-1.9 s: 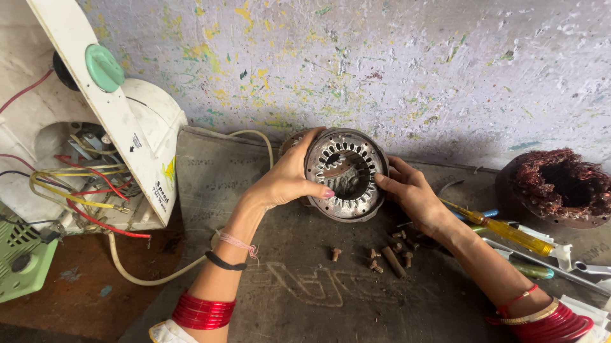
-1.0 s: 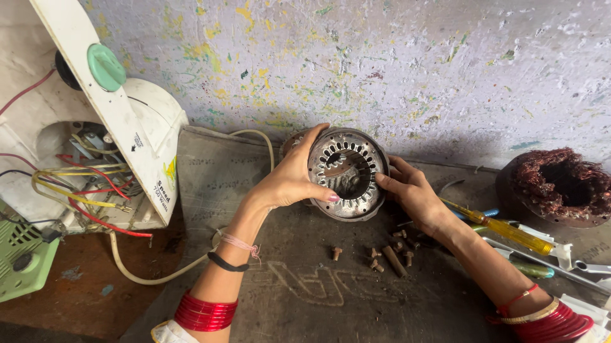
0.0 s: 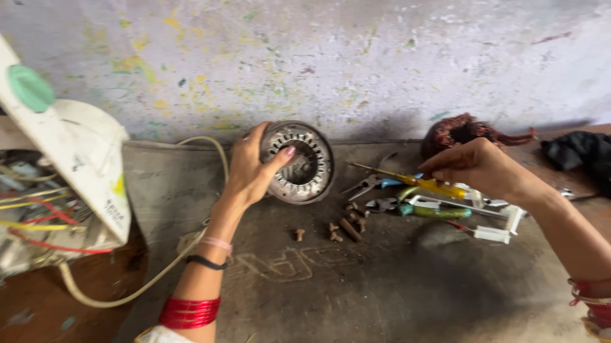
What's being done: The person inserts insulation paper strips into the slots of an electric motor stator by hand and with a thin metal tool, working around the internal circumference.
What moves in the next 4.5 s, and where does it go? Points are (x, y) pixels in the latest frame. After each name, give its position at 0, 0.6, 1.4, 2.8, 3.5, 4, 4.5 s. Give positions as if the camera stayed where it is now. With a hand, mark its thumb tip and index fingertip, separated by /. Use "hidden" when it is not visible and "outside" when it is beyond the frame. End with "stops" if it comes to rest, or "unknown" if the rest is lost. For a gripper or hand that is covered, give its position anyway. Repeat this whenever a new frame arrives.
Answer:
white insulation paper strip: hidden hidden (426, 196) (325, 145) (322, 141) (322, 137) (319, 145)
white insulation paper strip: hidden hidden hidden (316, 149) (280, 141) hidden hidden
left hand: (292, 149)/(269, 123) (291, 148)/(270, 121) (298, 145)/(285, 120) (318, 155)/(316, 134) (280, 138)/(283, 126) (309, 141)/(307, 142) (317, 151)/(312, 140)
right hand: (437, 176)/(422, 168) (476, 221)/(467, 218) (427, 207)/(416, 190) (334, 141)/(327, 134) (337, 138)/(335, 137) (338, 135)/(332, 133) (334, 140)/(328, 137)

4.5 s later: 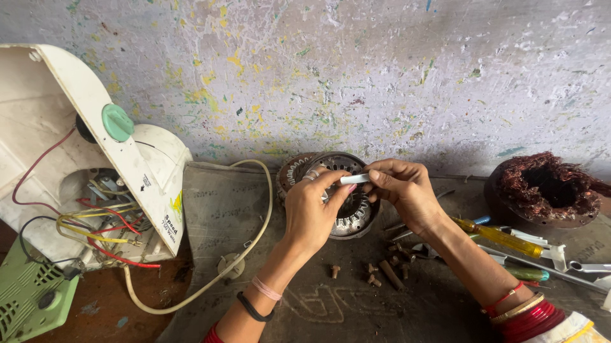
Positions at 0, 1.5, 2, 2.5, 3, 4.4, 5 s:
left hand: (350, 186)/(347, 174) (353, 183)/(353, 181) (350, 184)/(347, 184) (353, 187)/(350, 176) (351, 186)/(348, 172) (319, 167)/(309, 170) (314, 168)/(307, 170)
right hand: (373, 175)/(366, 170) (384, 162)/(365, 165) (371, 182)/(365, 171) (371, 182)/(368, 175) (366, 186)/(362, 173) (381, 188)/(367, 180) (383, 187)/(365, 182)

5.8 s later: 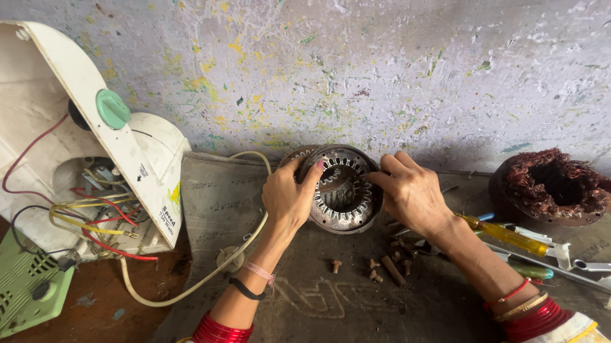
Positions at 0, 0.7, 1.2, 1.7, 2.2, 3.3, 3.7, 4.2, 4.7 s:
round slotted metal motor stator: (342, 189) (342, 188) (341, 190) (341, 190) (341, 190) (354, 194) stops
white insulation paper strip: (365, 177) (365, 177) (372, 180) (369, 177) (365, 181) (386, 192) stops
left hand: (321, 162)/(310, 161) (322, 166)/(311, 159) (322, 164)/(311, 161) (322, 165)/(312, 161) (322, 166)/(313, 163) (342, 174)/(325, 150) stops
right hand: (388, 184)/(369, 175) (388, 185)/(368, 177) (385, 184)/(375, 170) (376, 180)/(376, 172) (367, 185)/(368, 174) (393, 196)/(378, 169) (390, 197)/(379, 168) (394, 193)/(384, 167) (388, 196)/(380, 169)

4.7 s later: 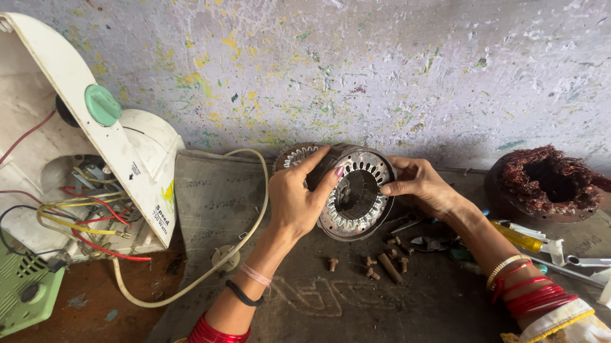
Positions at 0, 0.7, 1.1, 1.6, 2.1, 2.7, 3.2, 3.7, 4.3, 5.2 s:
left hand: (339, 171)/(326, 148) (340, 171)/(327, 148) (339, 171)/(325, 148) (321, 160)/(310, 148) (324, 161)/(313, 148) (327, 162)/(317, 150) (327, 162)/(317, 149) (329, 166)/(320, 148) (336, 171)/(324, 150) (340, 172)/(329, 149)
right hand: (384, 193)/(376, 166) (386, 191)/(377, 167) (393, 185)/(381, 155) (385, 181)/(379, 176) (379, 187)/(376, 176) (376, 183)/(381, 177) (386, 172)/(389, 166) (376, 182)/(378, 152) (386, 177)/(378, 167) (388, 192)/(380, 168)

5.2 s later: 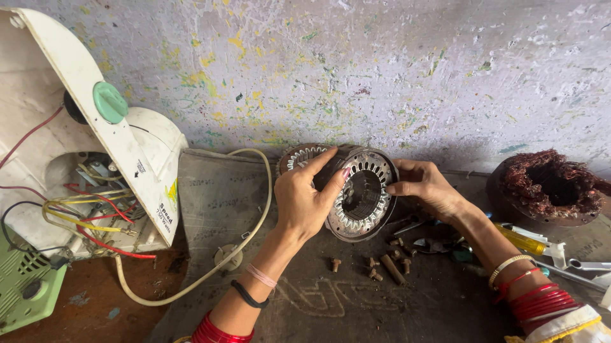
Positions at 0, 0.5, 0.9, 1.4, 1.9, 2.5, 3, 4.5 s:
round slotted metal motor stator: (358, 193) (357, 193) (360, 193) (357, 194) (358, 193) (356, 192) (350, 184) (345, 181)
left hand: (345, 172)/(334, 149) (343, 172)/(332, 150) (347, 174)/(336, 149) (344, 174)/(333, 150) (345, 174)/(335, 149) (341, 170)/(329, 149) (330, 160)/(322, 148) (354, 171)/(359, 165)
right hand: (391, 193)/(383, 169) (385, 191)/(374, 173) (387, 190)/(373, 172) (391, 185)/(384, 171) (394, 168)/(373, 167) (390, 169)/(380, 171) (390, 164)/(380, 165) (373, 180)/(376, 173)

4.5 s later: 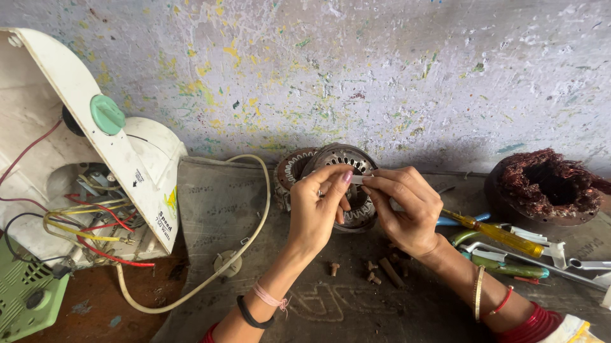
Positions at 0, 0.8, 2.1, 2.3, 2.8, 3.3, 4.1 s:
white insulation paper strip: (361, 179) (356, 179) (362, 195) (364, 186) (363, 180) (354, 200) (359, 179)
left hand: (349, 177)/(354, 170) (351, 182)/(352, 175) (354, 182)/(360, 204) (360, 188)/(366, 195) (357, 184)/(360, 185) (334, 171)/(348, 185) (352, 185)/(355, 182)
right hand: (367, 186)/(369, 179) (367, 179)/(359, 178) (372, 181)/(358, 200) (373, 172)/(364, 190) (374, 168)/(366, 184) (364, 181)/(358, 201) (374, 169)/(354, 171)

